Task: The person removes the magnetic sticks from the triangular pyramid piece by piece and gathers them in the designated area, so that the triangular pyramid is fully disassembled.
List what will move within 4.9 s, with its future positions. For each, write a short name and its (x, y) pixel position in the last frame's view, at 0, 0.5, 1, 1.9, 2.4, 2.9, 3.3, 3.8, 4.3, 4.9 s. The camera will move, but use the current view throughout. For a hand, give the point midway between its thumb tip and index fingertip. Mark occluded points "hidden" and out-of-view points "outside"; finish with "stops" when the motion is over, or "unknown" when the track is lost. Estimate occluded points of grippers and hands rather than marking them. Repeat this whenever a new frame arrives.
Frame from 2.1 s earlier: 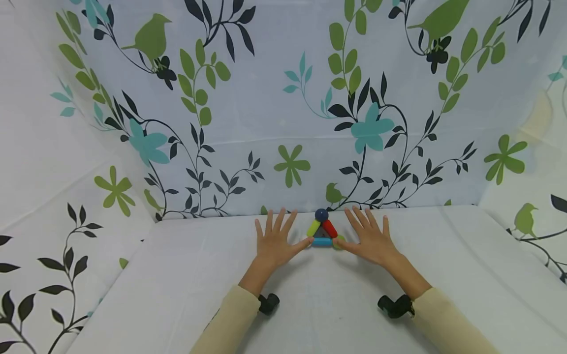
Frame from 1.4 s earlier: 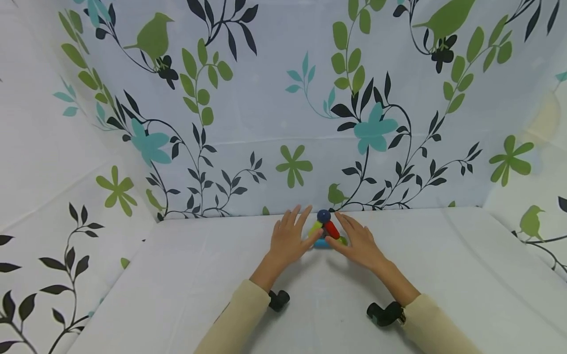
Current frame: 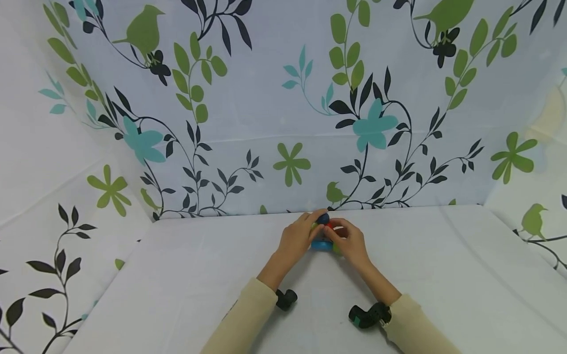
magnetic stick-and-ball structure: (319, 229) (319, 229) (312, 231) (304, 234) stops
red magnetic stick: (330, 227) (331, 227) (330, 229) (331, 229) (332, 230) (332, 230) (333, 229) (331, 230) (334, 229) (346, 234)
left hand: (321, 219) (320, 218) (310, 216) (286, 218) (282, 227) (285, 226) (301, 240) (302, 248) stops
right hand: (322, 225) (321, 225) (320, 227) (321, 226) (320, 226) (320, 226) (321, 228) (322, 229) (327, 227) (343, 225)

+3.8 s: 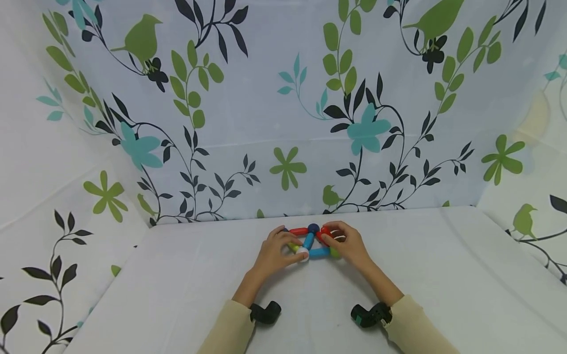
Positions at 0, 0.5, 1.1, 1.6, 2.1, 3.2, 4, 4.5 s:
magnetic stick-and-ball structure: (300, 239) (301, 239) (301, 239) (299, 238) (299, 238) (289, 234) stops
red magnetic stick: (328, 232) (331, 231) (342, 236) (346, 240) (349, 242) (338, 246) stops
green magnetic ball: (335, 252) (335, 252) (335, 252) (335, 252) (335, 252) (321, 252) stops
light blue magnetic stick: (319, 253) (319, 253) (319, 253) (319, 253) (319, 253) (307, 251) stops
left hand: (299, 250) (300, 251) (299, 250) (299, 250) (299, 249) (313, 250) (312, 250) (304, 250)
right hand: (318, 231) (323, 229) (339, 227) (345, 233) (343, 241) (328, 247) stops

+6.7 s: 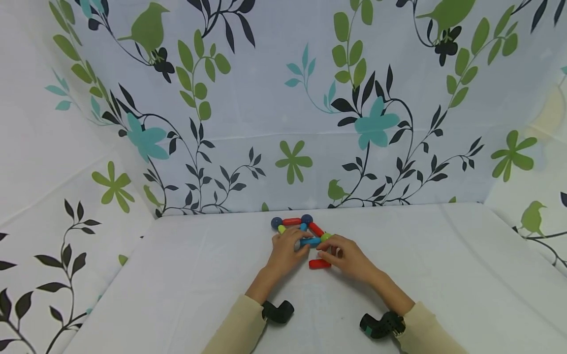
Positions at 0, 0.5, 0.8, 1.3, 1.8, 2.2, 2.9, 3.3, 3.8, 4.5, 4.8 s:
left hand: (306, 241) (308, 241) (312, 241) (313, 241) (314, 246) (314, 239) (318, 232) (319, 232) (317, 227) (308, 243) (307, 244)
right hand: (314, 253) (320, 242) (319, 240) (317, 241) (320, 238) (321, 237) (322, 238) stops

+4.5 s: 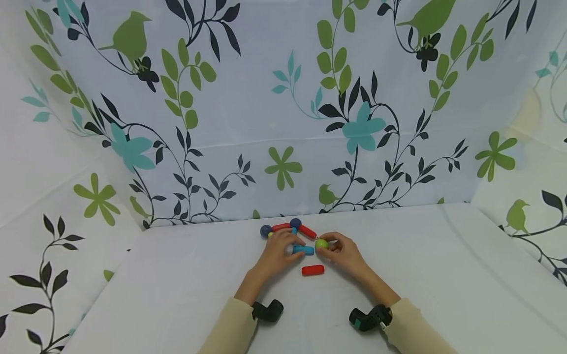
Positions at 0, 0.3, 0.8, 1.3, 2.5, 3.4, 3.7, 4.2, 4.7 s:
green magnetic ball: (322, 245) (322, 247) (331, 255) (334, 260) (337, 262) (330, 265) stops
left hand: (300, 249) (299, 250) (296, 250) (290, 249) (287, 249) (288, 249) (290, 249) (294, 250) (295, 251)
right hand: (315, 244) (317, 245) (324, 253) (327, 258) (331, 260) (327, 254) (324, 256) (313, 248) (308, 249)

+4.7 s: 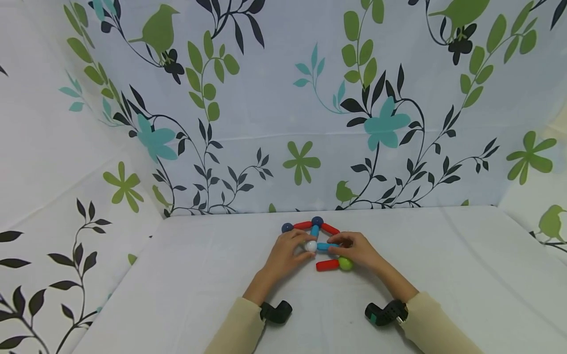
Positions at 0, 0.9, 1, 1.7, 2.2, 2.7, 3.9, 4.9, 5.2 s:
light blue magnetic stick: (328, 247) (328, 246) (329, 246) (335, 249) (336, 263) (336, 266) (328, 286) stops
right hand: (324, 245) (325, 245) (326, 244) (333, 248) (334, 262) (332, 267) (323, 287) (322, 282) (327, 263)

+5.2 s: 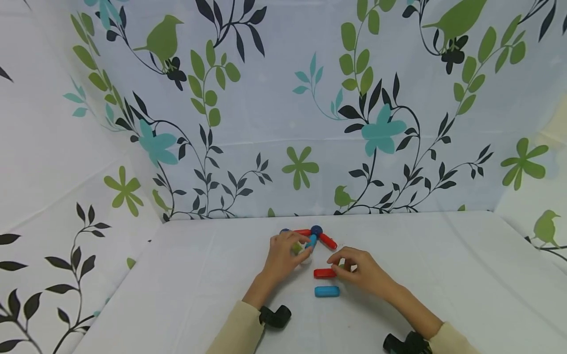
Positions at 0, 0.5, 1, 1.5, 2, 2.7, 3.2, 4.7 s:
red magnetic stick: (328, 241) (328, 241) (327, 240) (329, 239) (329, 239) (336, 241) (349, 249) (339, 297)
right hand: (326, 266) (331, 247) (325, 243) (327, 242) (328, 242) (335, 243) (347, 250) (339, 297)

